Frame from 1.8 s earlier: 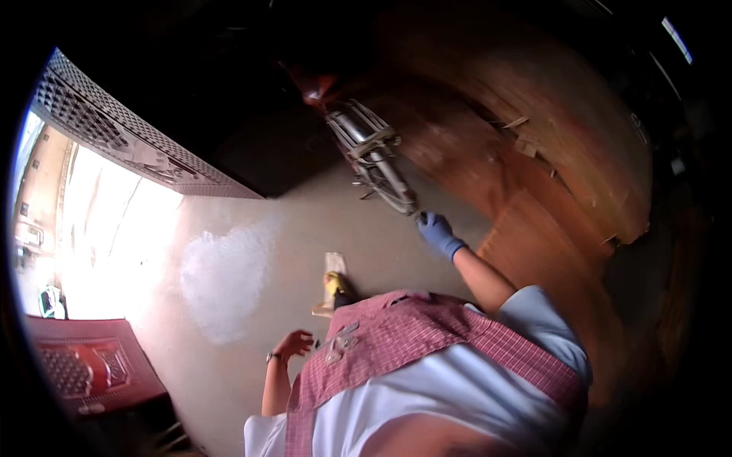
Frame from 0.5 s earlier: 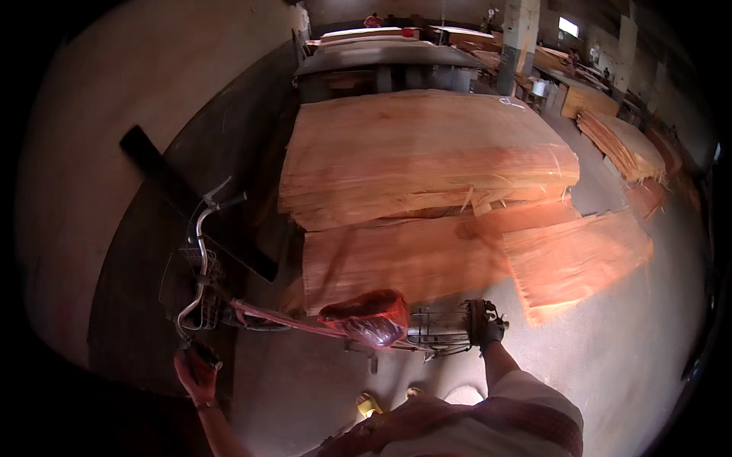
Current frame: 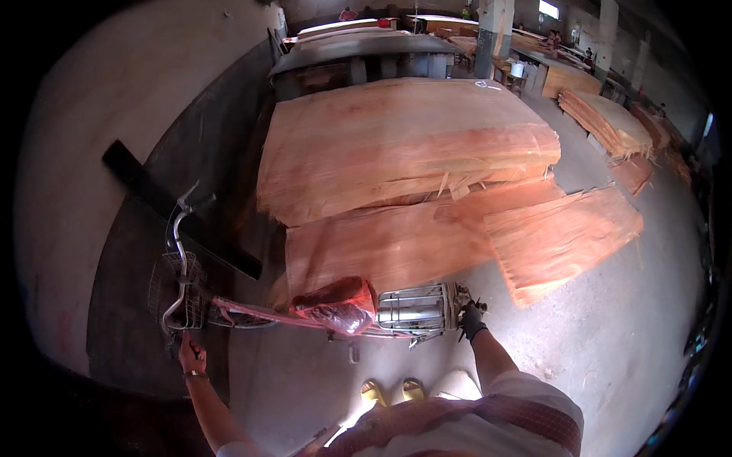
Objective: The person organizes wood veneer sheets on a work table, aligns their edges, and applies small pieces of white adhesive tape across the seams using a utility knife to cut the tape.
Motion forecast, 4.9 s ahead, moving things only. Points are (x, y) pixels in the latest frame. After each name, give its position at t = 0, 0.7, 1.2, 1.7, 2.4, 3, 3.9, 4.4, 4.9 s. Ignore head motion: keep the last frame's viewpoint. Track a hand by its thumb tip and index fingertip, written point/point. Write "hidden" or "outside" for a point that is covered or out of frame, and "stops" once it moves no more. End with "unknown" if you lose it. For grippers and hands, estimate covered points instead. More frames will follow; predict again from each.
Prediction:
bicycle with red-covered seat: (320, 316) (308, 346) (311, 345) (312, 330) (313, 318) (382, 272) (336, 307) (279, 277) outside
small utility knife: (479, 306) (482, 269) (492, 276) (503, 283) (495, 320) (504, 285) (502, 186) (365, 189) (316, 204)
left hand: (182, 331)/(187, 343) (199, 387)/(205, 399) (197, 390)/(205, 394) (184, 368)/(187, 377) (180, 378)/(185, 389) (413, 306)/(396, 298) (475, 305)/(453, 315) (358, 251)/(357, 263) (245, 253)/(242, 253)
right hand: (466, 301)/(462, 306) (471, 273)/(463, 277) (463, 269)/(455, 272) (493, 281)/(487, 289) (486, 287)/(481, 293) (497, 282)/(494, 291) (506, 190)/(506, 190) (364, 191)/(367, 190) (316, 204)/(318, 205)

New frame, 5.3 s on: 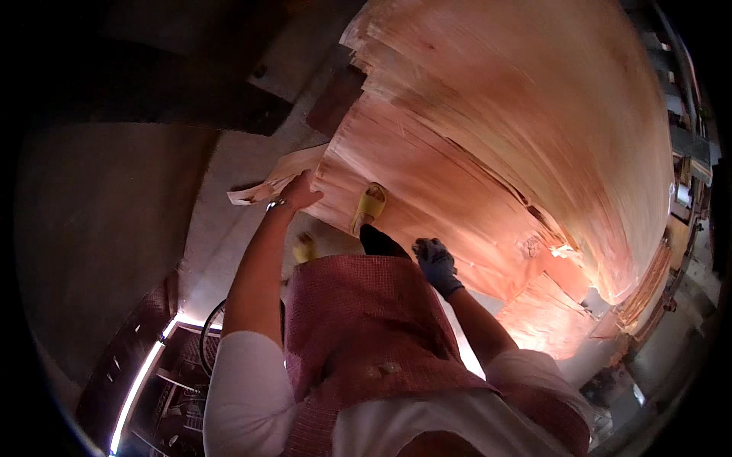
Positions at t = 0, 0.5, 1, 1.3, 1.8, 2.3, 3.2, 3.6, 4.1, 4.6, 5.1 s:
small utility knife: (420, 247) (384, 244) (377, 239) (376, 237) (380, 241) (382, 243) (391, 319) (421, 357) (453, 362) (466, 355) (472, 337)
long reddish veneer sheet: (440, 206) (440, 206) (447, 197) (446, 206) (447, 238) (544, 274) stops
bundle of orange veneer sheets: (547, 320) (547, 320) (547, 320) (547, 320) (547, 320) (547, 320) (547, 320) (547, 320) (547, 320) (547, 320) (524, 315)
left hand: (322, 195)/(310, 167) (368, 128)/(345, 110) (368, 126)/(358, 111) (362, 141)/(359, 127) (357, 207)/(362, 203) (347, 155)/(345, 144) (268, 181)/(266, 175) (466, 275)/(466, 269) (520, 286)/(517, 277) (531, 304)/(536, 290) (531, 276)/(527, 274)
right hand: (418, 252)/(420, 245) (388, 243)/(386, 225) (376, 239)/(376, 223) (375, 239)/(375, 223) (378, 243)/(378, 227) (368, 245)/(373, 229) (385, 313)/(387, 311) (424, 356)/(417, 354) (453, 366)/(446, 364) (471, 353)/(464, 354) (478, 334)/(471, 338)

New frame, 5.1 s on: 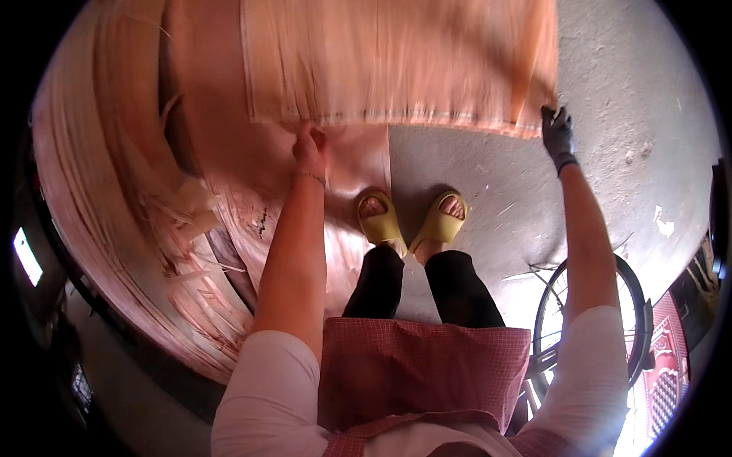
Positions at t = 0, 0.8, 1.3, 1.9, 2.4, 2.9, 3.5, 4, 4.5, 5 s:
small utility knife: (555, 115) (549, 110) (488, 84) (510, 90) (541, 101) (620, 171) (489, 417) (474, 405) outside (450, 450)
bundle of orange veneer sheets: (400, 57) (404, 62) (420, 50) (416, 64) (438, 56) outside (384, 271) (447, 343) outside outside
left hand: (306, 120)/(313, 123) (294, 101)/(307, 96) (397, 112)/(389, 85) (359, 84)/(302, 96) (374, 77)/(358, 72) (290, 101)/(300, 107) (318, 421)/(317, 412) outside outside outside
right hand: (542, 108)/(560, 109) (534, 110)/(540, 106) (468, 87)/(476, 77) (483, 91)/(511, 95) (515, 83)/(509, 85) (596, 137)/(580, 117) (457, 418)/(466, 399) (459, 408)/(466, 394) outside (437, 451)/(437, 445)

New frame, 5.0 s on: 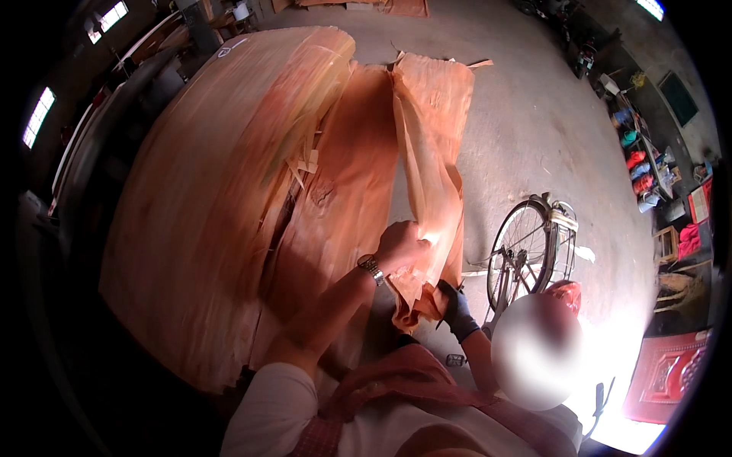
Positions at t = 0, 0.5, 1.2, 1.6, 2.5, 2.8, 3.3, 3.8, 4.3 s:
small utility knife: (453, 302) (428, 367) (393, 397) (389, 348) (501, 210) (517, 151) (526, 92) (501, 53) (439, 15)
bundle of orange veneer sheets: (431, 171) (381, 244) (405, 162) stops
left hand: (426, 242)/(411, 240) (333, 338)/(335, 337) (273, 387)/(274, 389) (310, 388)/(309, 387) (355, 232)/(353, 236) (425, 99)/(424, 102) (447, 97)/(442, 103) (443, 55)/(442, 57) (435, 38)/(433, 40)
right hand: (440, 289)/(436, 285) (411, 363)/(410, 362) (387, 399)/(392, 398) (387, 350)/(390, 349) (496, 214)/(498, 216) (529, 200)/(528, 209) (525, 91)/(526, 96) (496, 53)/(499, 58) (439, 16)/(442, 17)

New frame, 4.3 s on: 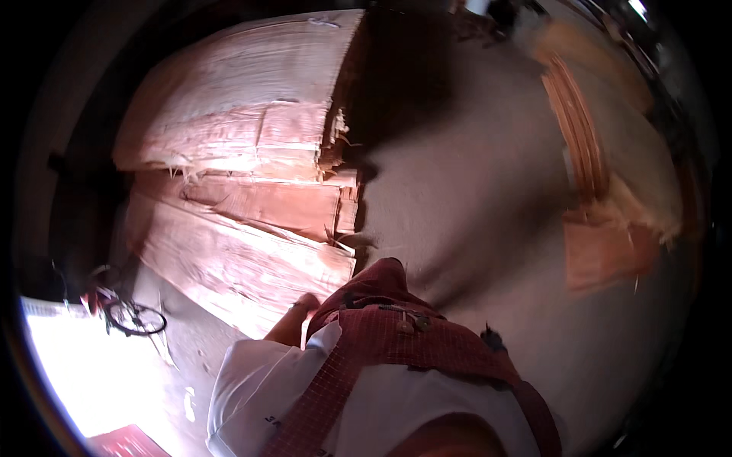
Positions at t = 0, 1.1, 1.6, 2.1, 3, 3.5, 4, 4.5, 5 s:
small utility knife: (487, 329) (479, 82) (395, 14) (379, 13) (359, 21) (359, 22) (358, 3) (328, 12) (311, 33)
large pale veneer sheet: (240, 86) (240, 86) (240, 86) (240, 86) (313, 18) (298, 23) (297, 28) (276, 23) (269, 26)
thin bamboo stick: hidden (273, 30) (273, 30) (273, 30) (264, 53) (284, 60) (279, 48) (281, 53) (311, 40)
curled white tape strip: (324, 22) (324, 22) (324, 22) (324, 22) hidden hidden (360, 33) (368, 37) (371, 43)
left hand: (327, 305)/(327, 303) (242, 62)/(222, 57) (232, 41)/(215, 37) (256, 23)/(242, 20) (316, 49)/(309, 56) (323, 48)/(323, 56) (341, 41)/(343, 40) (352, 43)/(357, 45) (357, 46)/(356, 51)
right hand: (481, 329)/(483, 334) (472, 82)/(473, 86) (394, 13)/(398, 16) (378, 12)/(381, 15) (364, 22)/(360, 19) (362, 20)/(362, 21) (356, 4)/(357, 2) (328, 15)/(330, 13) (313, 32)/(315, 34)

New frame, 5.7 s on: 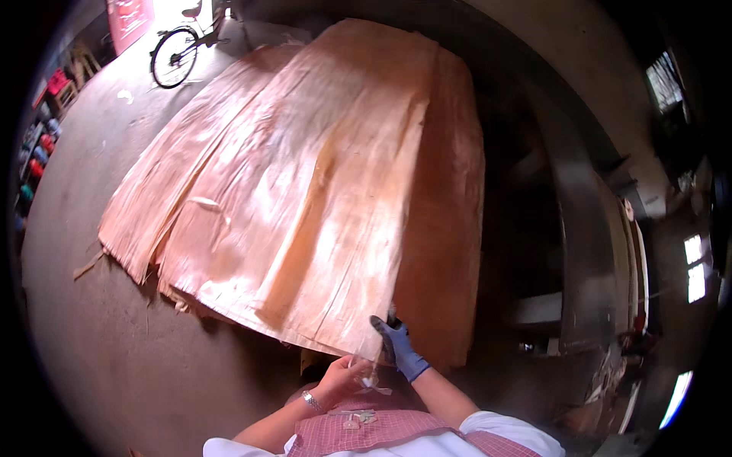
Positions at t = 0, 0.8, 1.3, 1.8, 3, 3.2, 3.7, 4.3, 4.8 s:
small utility knife: (392, 316) (497, 318) (586, 329) (623, 315) (601, 316) (601, 316) (597, 321) (587, 348) (601, 328)
large pale veneer sheet: (320, 194) (383, 210) (526, 253) (598, 262) (601, 261) (603, 259) (596, 260) (579, 250) (596, 261)
thin bamboo stick: (381, 368) (484, 368) (569, 377) (609, 352) (595, 338) (595, 339) (591, 333) (586, 337) (598, 330)
curled white tape strip: (372, 386) (263, 291) (405, 388) (542, 353) (574, 326) (579, 320) (585, 327) (571, 328) (568, 330)
left hand: (365, 361)/(370, 366) (234, 273)/(242, 286) (407, 360)/(406, 363) (535, 333)/(534, 338) (565, 327)/(561, 331) (567, 324)/(564, 328) (570, 329)/(562, 333) (557, 327)/(553, 330) (554, 329)/(551, 332)
right hand: (373, 319)/(376, 315) (479, 324)/(489, 310) (576, 334)/(572, 329) (616, 319)/(616, 315) (597, 316)/(597, 314) (598, 316)/(596, 314) (599, 319)/(590, 320) (586, 347)/(585, 347) (599, 330)/(597, 332)

